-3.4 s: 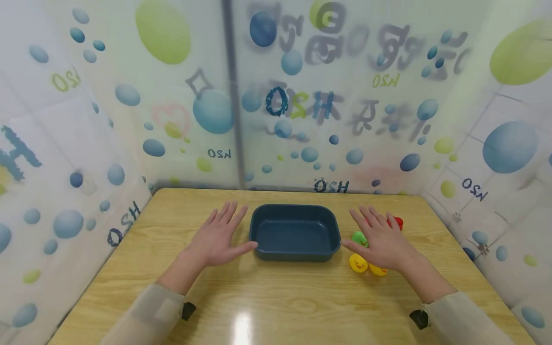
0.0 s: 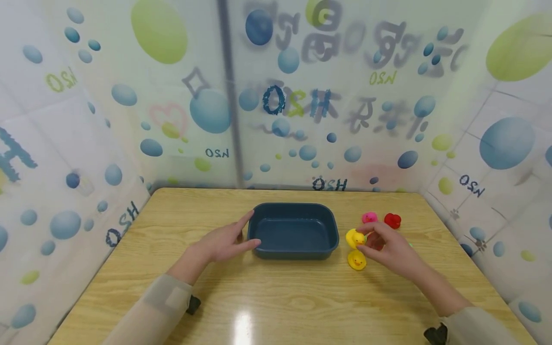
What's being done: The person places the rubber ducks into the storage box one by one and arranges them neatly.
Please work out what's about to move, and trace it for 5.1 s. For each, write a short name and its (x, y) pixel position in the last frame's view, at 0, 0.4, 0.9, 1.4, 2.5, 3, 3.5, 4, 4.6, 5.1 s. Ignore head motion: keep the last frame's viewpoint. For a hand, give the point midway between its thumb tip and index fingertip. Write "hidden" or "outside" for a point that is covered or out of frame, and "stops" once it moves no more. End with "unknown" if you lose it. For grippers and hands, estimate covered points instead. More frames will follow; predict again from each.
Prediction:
yellow rubber duck: (354, 239) (332, 230) (304, 226) (286, 221) (271, 226) stops
right hand: (353, 241) (330, 233) (302, 229) (282, 223) (267, 226) (264, 224) (264, 224) (267, 222) (309, 222) (357, 230)

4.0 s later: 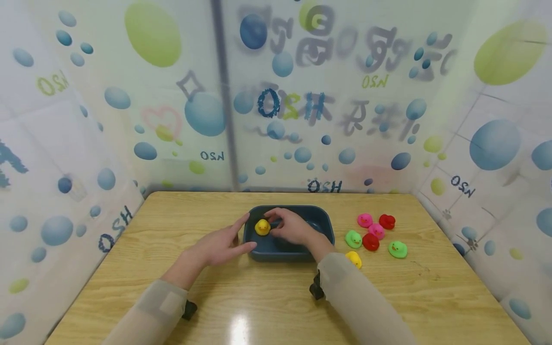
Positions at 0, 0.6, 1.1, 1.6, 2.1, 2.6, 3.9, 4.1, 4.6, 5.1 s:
green rubber duck: (398, 249) (398, 249) (398, 249) (398, 249) (397, 250) (395, 249) (396, 248) (393, 243) (366, 234) (334, 227)
right hand: (263, 225) (304, 224) (352, 231) (380, 238) (390, 246) (389, 248) (392, 248) (390, 242) (366, 236) (334, 229)

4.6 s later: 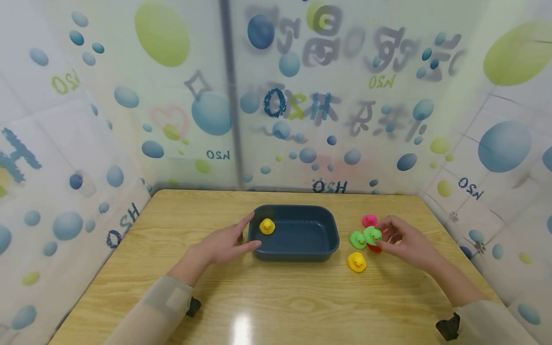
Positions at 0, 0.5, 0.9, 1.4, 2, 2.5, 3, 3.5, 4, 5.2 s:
green rubber duck: (372, 235) (339, 227) (316, 221) (294, 221) (283, 226) stops
right hand: (371, 237) (339, 229) (315, 223) (291, 220) (279, 226) (277, 225) (277, 225) (277, 223) (295, 219) (361, 254)

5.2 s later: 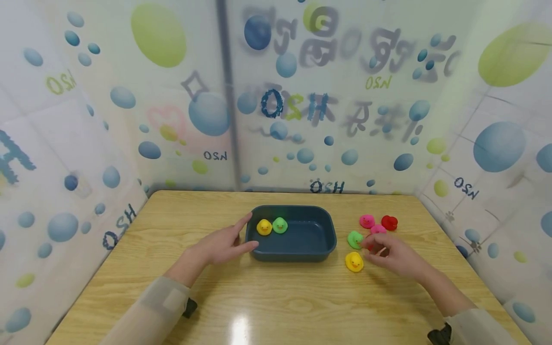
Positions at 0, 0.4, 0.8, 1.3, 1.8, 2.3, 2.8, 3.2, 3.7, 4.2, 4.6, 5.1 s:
yellow rubber duck: (354, 262) (354, 262) (353, 263) (353, 263) (353, 263) (357, 258) (354, 240) (338, 228) (316, 223) (303, 220) (299, 222) (297, 227)
right hand: (358, 254) (354, 265) (351, 266) (351, 266) (352, 267) (355, 260) (351, 242) (336, 229) (312, 223) (298, 219) (294, 221) (293, 227)

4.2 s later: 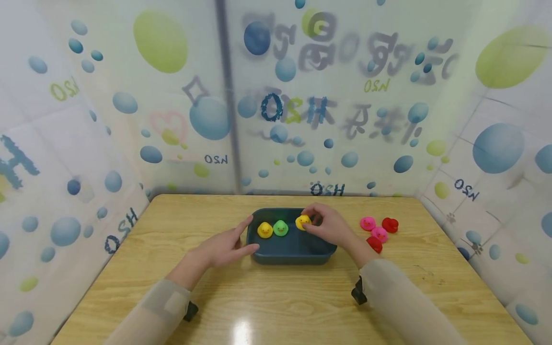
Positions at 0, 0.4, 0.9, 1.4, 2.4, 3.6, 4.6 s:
right hand: (298, 221) (294, 223) (294, 230) (293, 228) (293, 228) (330, 226) (372, 250)

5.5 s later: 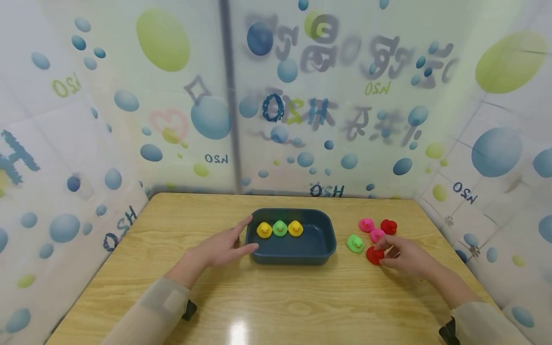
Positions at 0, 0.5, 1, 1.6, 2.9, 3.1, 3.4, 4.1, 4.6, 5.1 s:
red rubber duck: (375, 255) (372, 248) (351, 230) (326, 219) (312, 228) stops
right hand: (374, 259) (371, 251) (351, 232) (323, 219) (308, 227) (307, 228) (307, 229) (307, 229) (305, 228) (308, 222)

